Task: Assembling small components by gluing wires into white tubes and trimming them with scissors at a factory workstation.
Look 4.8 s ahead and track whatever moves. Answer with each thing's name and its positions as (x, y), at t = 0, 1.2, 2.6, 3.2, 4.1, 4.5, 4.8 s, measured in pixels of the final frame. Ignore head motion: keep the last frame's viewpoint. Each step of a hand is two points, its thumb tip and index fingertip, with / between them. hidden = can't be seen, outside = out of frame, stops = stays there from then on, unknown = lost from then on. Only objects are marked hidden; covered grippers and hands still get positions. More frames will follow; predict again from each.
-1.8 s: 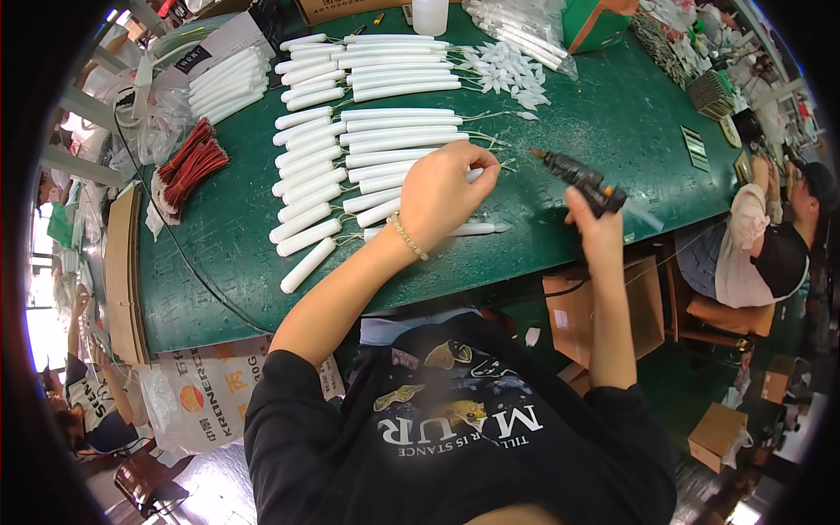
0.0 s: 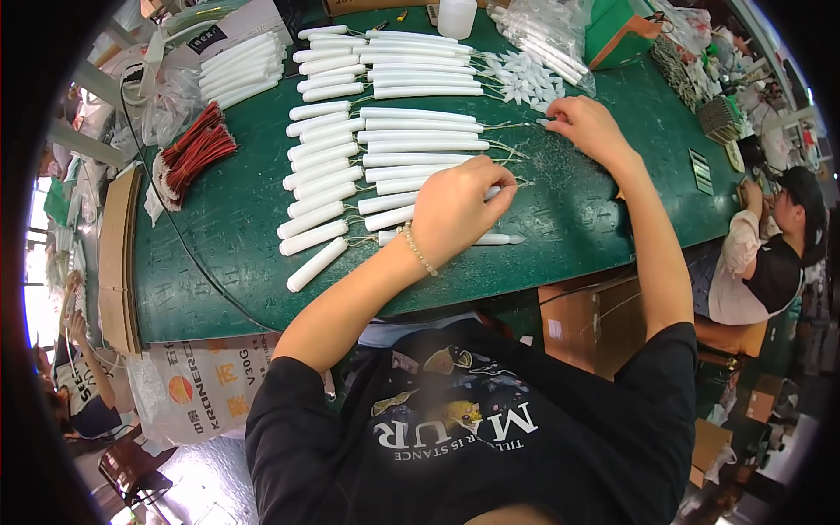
translucent plastic flame tip: (543, 122) (542, 197) (528, 204) (526, 203) (516, 210) stops
right hand: (554, 123)/(557, 117) (542, 203)/(539, 191) (534, 208)/(528, 198) (532, 205)/(525, 195) (522, 212)/(515, 205) (521, 212)/(516, 203) (518, 215)/(527, 210)

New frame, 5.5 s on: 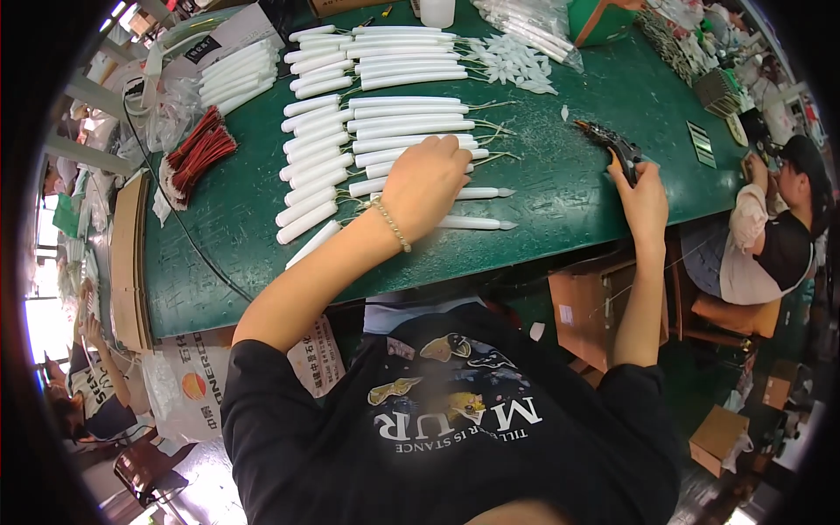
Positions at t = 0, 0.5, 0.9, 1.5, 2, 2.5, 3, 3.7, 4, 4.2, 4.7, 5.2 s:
black hot glue gun: (617, 146) (627, 143) (564, 128) (575, 129) (579, 180) (578, 178) (578, 179) (634, 150) (627, 146) stops
long white candle tube: (404, 181) (422, 175) (426, 162) stops
translucent plastic flame tip: (564, 113) (564, 113) (564, 113) (564, 113) (564, 113) (564, 113) (564, 113) (564, 113) (564, 115) (557, 117) (536, 122) (512, 129)
left hand: (466, 173)/(464, 162) (493, 164)/(492, 160) (498, 160)/(494, 157) (500, 159)/(494, 157) (492, 149)/(481, 148) (493, 149)/(484, 149) unknown
right hand: (616, 164)/(641, 166) (614, 169)/(622, 168) (535, 161)/(541, 147) (549, 157)/(553, 140) (557, 188)/(555, 192) (554, 187)/(553, 188) (555, 186)/(555, 190) (640, 143)/(646, 173) (571, 109)/(586, 115) (562, 112)/(573, 112) (557, 103)/(556, 96) (526, 132)/(518, 126)

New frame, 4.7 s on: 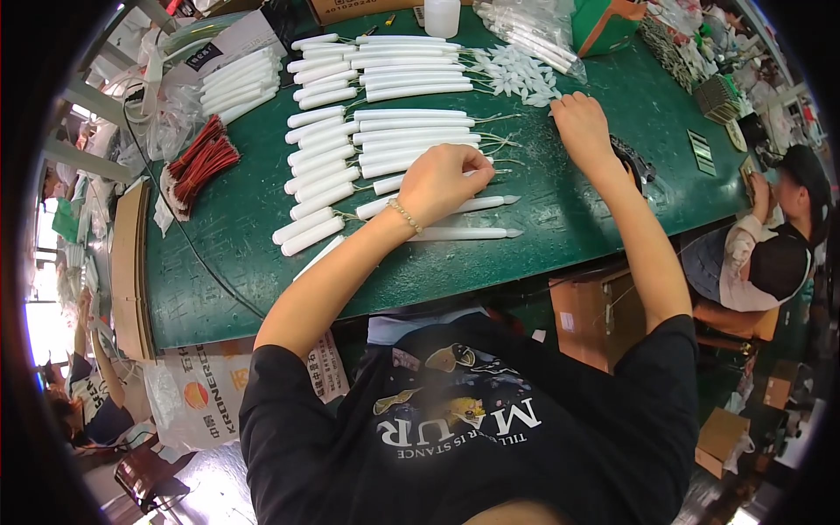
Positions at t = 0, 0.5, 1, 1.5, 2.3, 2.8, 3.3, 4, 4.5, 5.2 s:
translucent plastic flame tip: (540, 135) (516, 142) (520, 169) (519, 171) (516, 174) (513, 177) (513, 176) (511, 178) (511, 176) (504, 181)
left hand: (487, 172)/(479, 173) (488, 170)/(481, 175) (489, 171)/(484, 176) (490, 171)/(484, 177) (492, 179)/(487, 181) (490, 181)/(487, 182) (491, 180)/(487, 179) (487, 179)/(486, 172) (493, 190)/(491, 180) (495, 190)/(483, 185)
right hand: (560, 113)/(558, 107) (530, 144)/(522, 138) (528, 169)/(518, 160) (528, 172)/(516, 161) (521, 176)/(510, 164) (516, 180)/(507, 168) (518, 178)/(508, 169) (514, 178)/(504, 168) (513, 177)/(505, 170) (513, 185)/(517, 177)

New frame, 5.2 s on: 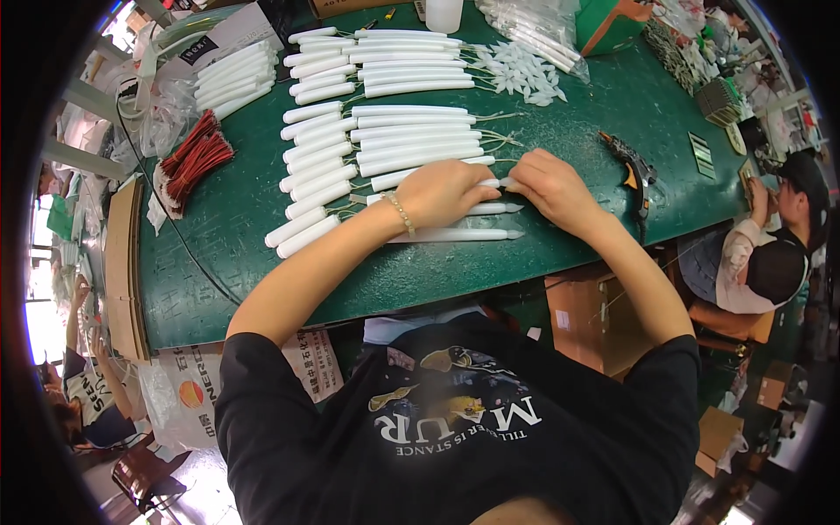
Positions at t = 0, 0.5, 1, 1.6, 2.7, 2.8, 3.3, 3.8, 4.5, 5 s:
black hot glue gun: (634, 163) (634, 163) (633, 161) (589, 132) (580, 180) (579, 179) (578, 179) (577, 179) (612, 149) (612, 149)
left hand: (496, 191)/(485, 185) (498, 194)/(488, 188) (484, 166)/(487, 158) (506, 160)/(505, 153) (501, 147)/(491, 147) (502, 149)/(492, 148) (502, 149)/(493, 150) (503, 150)/(494, 150) stops
right hand: (515, 186)/(519, 177) (512, 189)/(513, 179) (629, 178)/(654, 180) (572, 163)/(571, 154) (565, 187)/(564, 192) (564, 185)/(563, 189) (560, 185)/(562, 187) (562, 186)/(563, 186) (608, 122)/(618, 126) (540, 112)/(543, 107)

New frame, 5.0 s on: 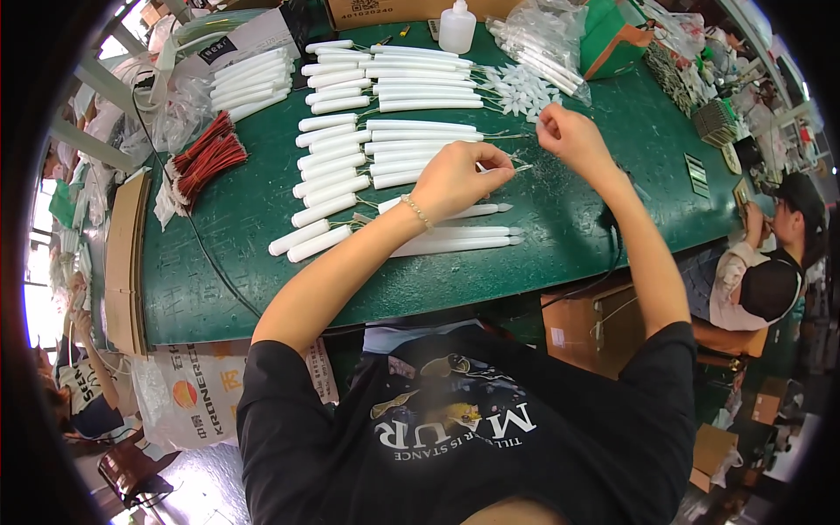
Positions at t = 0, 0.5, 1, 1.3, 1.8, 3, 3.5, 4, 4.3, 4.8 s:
long white candle tube: (433, 188) (436, 192) (435, 193) (435, 194) (436, 195) (438, 199) (449, 189) stops
translucent plastic flame tip: (539, 122) (547, 178) (545, 180) (544, 181) (531, 188) (525, 193) (521, 187) (516, 192) stops
left hand: (510, 174)/(505, 171) (512, 187)/(510, 185) (514, 189)/(511, 187) (513, 189)/(510, 186) (509, 186)/(509, 181) (511, 193)/(509, 181) (500, 198)/(499, 190) (502, 198)/(497, 196) stops
right hand: (544, 133)/(547, 128) (552, 176)/(546, 171) (550, 179)/(543, 173) (548, 179)/(544, 173) (536, 189)/(530, 184) (530, 194)/(523, 191) (525, 189)/(519, 185) (520, 191)/(514, 189) (520, 194)/(520, 193) (518, 201)/(521, 197)

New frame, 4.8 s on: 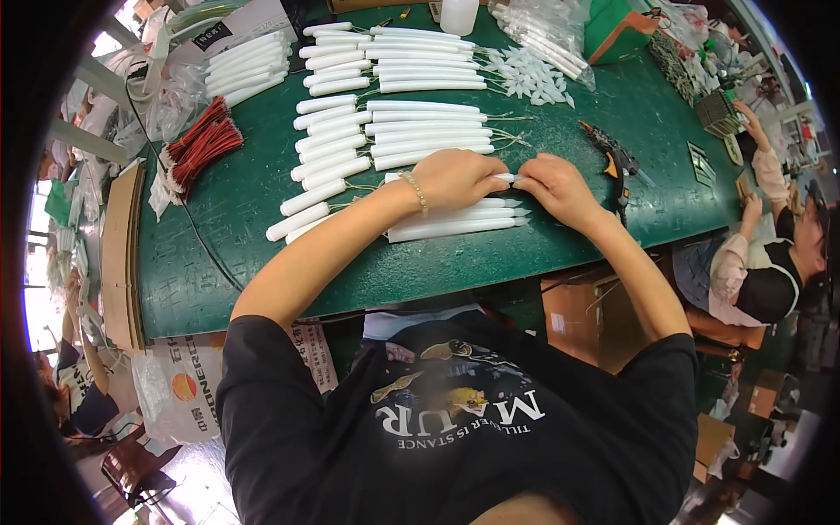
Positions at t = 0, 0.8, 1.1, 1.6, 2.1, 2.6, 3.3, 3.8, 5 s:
black hot glue gun: (614, 155) (614, 152) (618, 147) (567, 126) (590, 161) (584, 172) (583, 173) (584, 173) hidden
long white candle tube: (432, 156) (447, 155) (445, 157) (448, 164) (438, 158) stops
left hand: (504, 185)/(499, 179) (501, 147)/(500, 144) (512, 145)/(508, 140) (523, 160)/(519, 158) (508, 139)/(502, 136) (510, 141)/(503, 138) (509, 141)/(501, 138) (507, 141)/(501, 138) (512, 147)/(505, 144)
right hand: (521, 184)/(525, 179) (616, 173)/(627, 176) (621, 171)/(618, 174) (542, 158)/(544, 148) (579, 176)/(571, 170) (573, 175)/(572, 183) (572, 176)/(570, 186) (572, 176)/(571, 188) (571, 100)/(580, 98)

